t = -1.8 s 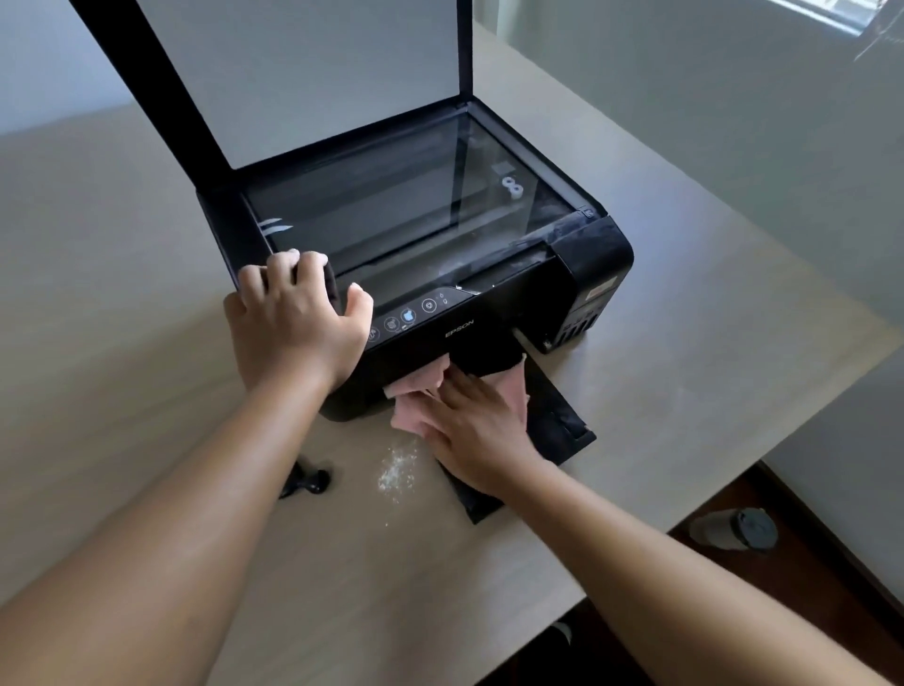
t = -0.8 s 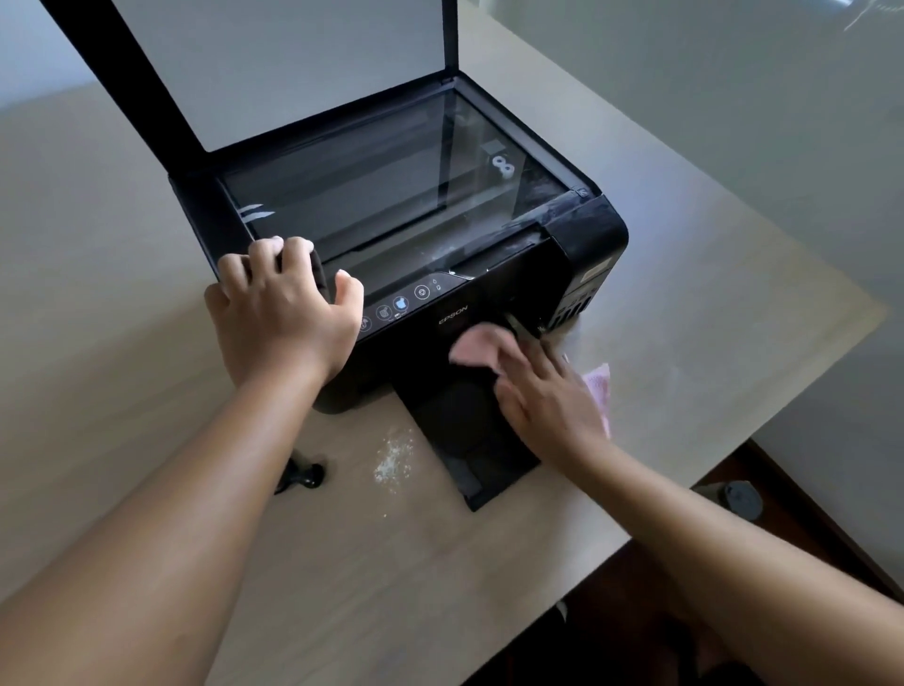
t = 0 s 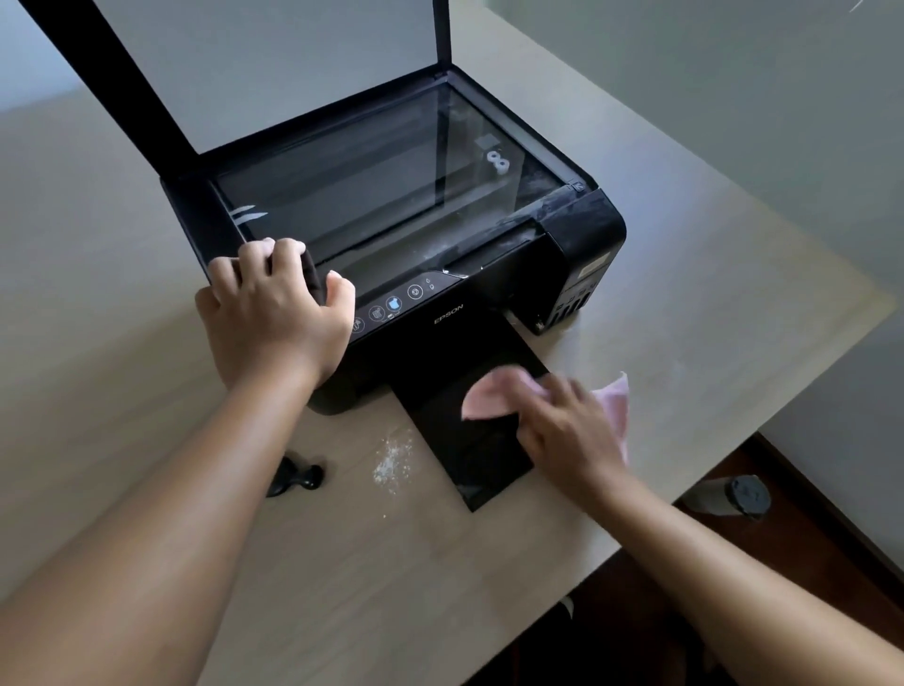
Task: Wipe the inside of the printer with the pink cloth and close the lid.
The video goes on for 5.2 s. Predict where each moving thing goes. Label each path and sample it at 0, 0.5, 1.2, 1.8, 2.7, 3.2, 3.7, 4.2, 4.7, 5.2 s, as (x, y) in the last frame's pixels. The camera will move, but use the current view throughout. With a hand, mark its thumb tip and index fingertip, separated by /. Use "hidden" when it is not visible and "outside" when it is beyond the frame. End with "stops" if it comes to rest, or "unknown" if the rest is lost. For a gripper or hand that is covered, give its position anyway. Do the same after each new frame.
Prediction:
pink cloth: (525, 393) (532, 373) (457, 407) (521, 383) (508, 472) (551, 441) (541, 446) (486, 439) (502, 363) (487, 398)
left hand: (330, 276)/(296, 258) (329, 276)/(298, 260) (329, 277)/(297, 258) (331, 274)/(299, 258) (329, 276)/(299, 265) (330, 275)/(299, 263) (328, 273)/(298, 263) (330, 275)/(300, 264) (331, 274)/(298, 257) (379, 348)/(353, 301)
right hand: (531, 424)/(516, 385) (495, 356)/(500, 334) (451, 430)/(436, 414) (497, 395)/(499, 367) (483, 497)/(464, 485) (509, 454)/(498, 451) (523, 447)/(508, 447) (455, 461)/(438, 444) (494, 383)/(478, 351) (522, 409)/(500, 329)

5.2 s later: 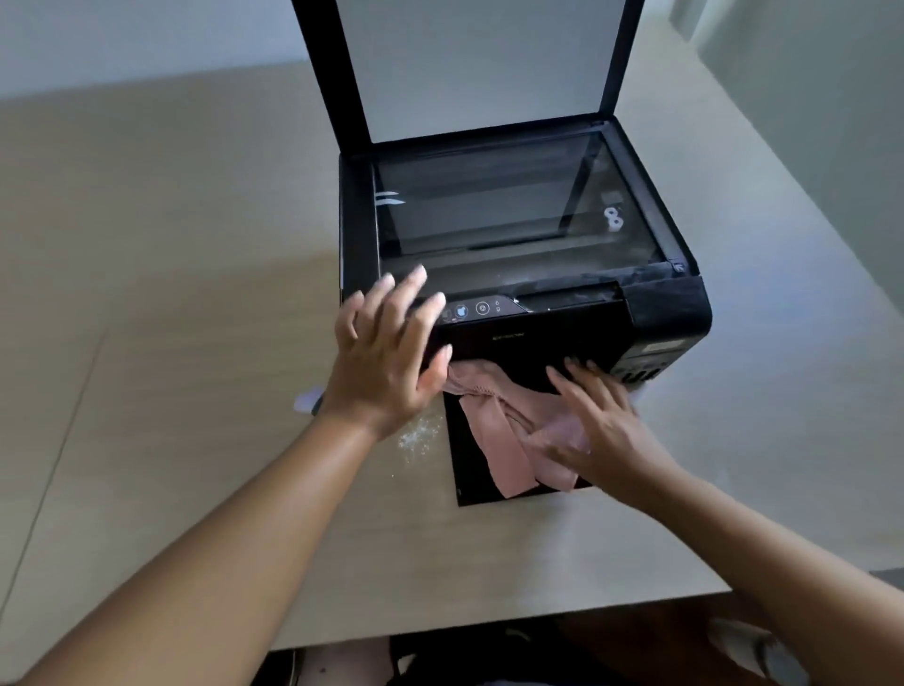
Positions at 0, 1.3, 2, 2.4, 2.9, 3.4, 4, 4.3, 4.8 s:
pink cloth: (513, 421) (509, 449) (83, 651) (52, 555) (111, 550) (111, 548) (88, 567) (37, 596) (116, 560)
left hand: (436, 343)/(431, 299) (398, 423)/(391, 424) (232, 578)/(228, 543) (34, 556)/(19, 583) (108, 633)/(122, 620) (86, 556)/(79, 574) (61, 573)/(50, 567) (13, 590)/(24, 565) (150, 541)/(131, 519)
right hand: (539, 445)/(551, 369) (570, 388)/(564, 397) (48, 539)/(46, 550) (185, 378)/(172, 396) (281, 500)/(287, 490) (246, 456)/(255, 452) (214, 456)/(212, 445) (157, 530)/(146, 498) (216, 564)/(208, 501)

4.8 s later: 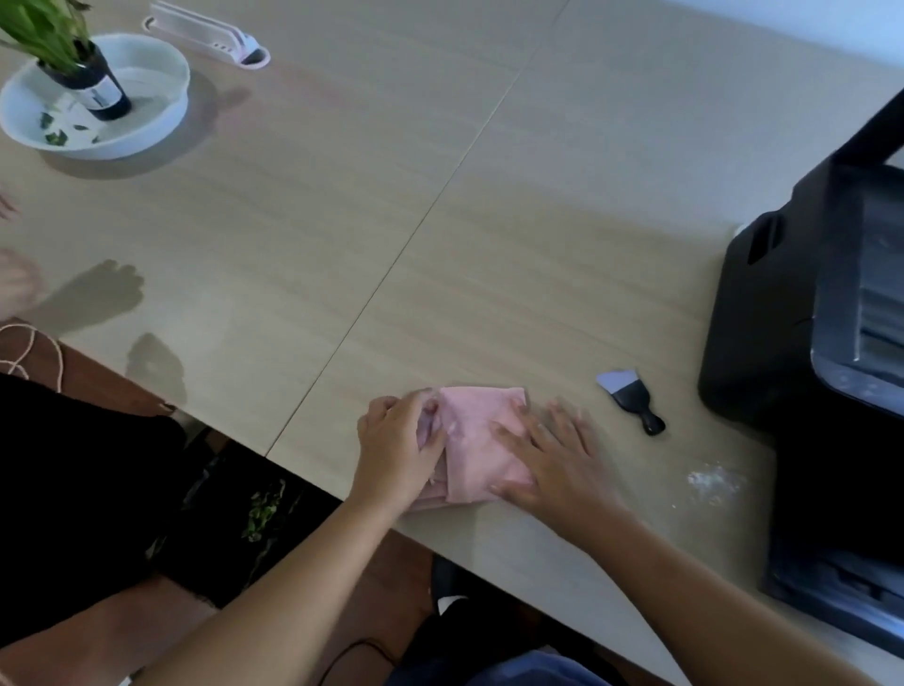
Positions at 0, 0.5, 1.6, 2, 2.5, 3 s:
pink cloth: (469, 443) (475, 453) hidden hidden hidden (664, 451)
printer scanner lid: (879, 136) (879, 136) (879, 136) outside outside outside
left hand: (445, 424)/(434, 393) (428, 432)/(421, 410) outside outside outside outside
right hand: (494, 482)/(498, 417) (498, 482)/(497, 432) outside outside outside outside

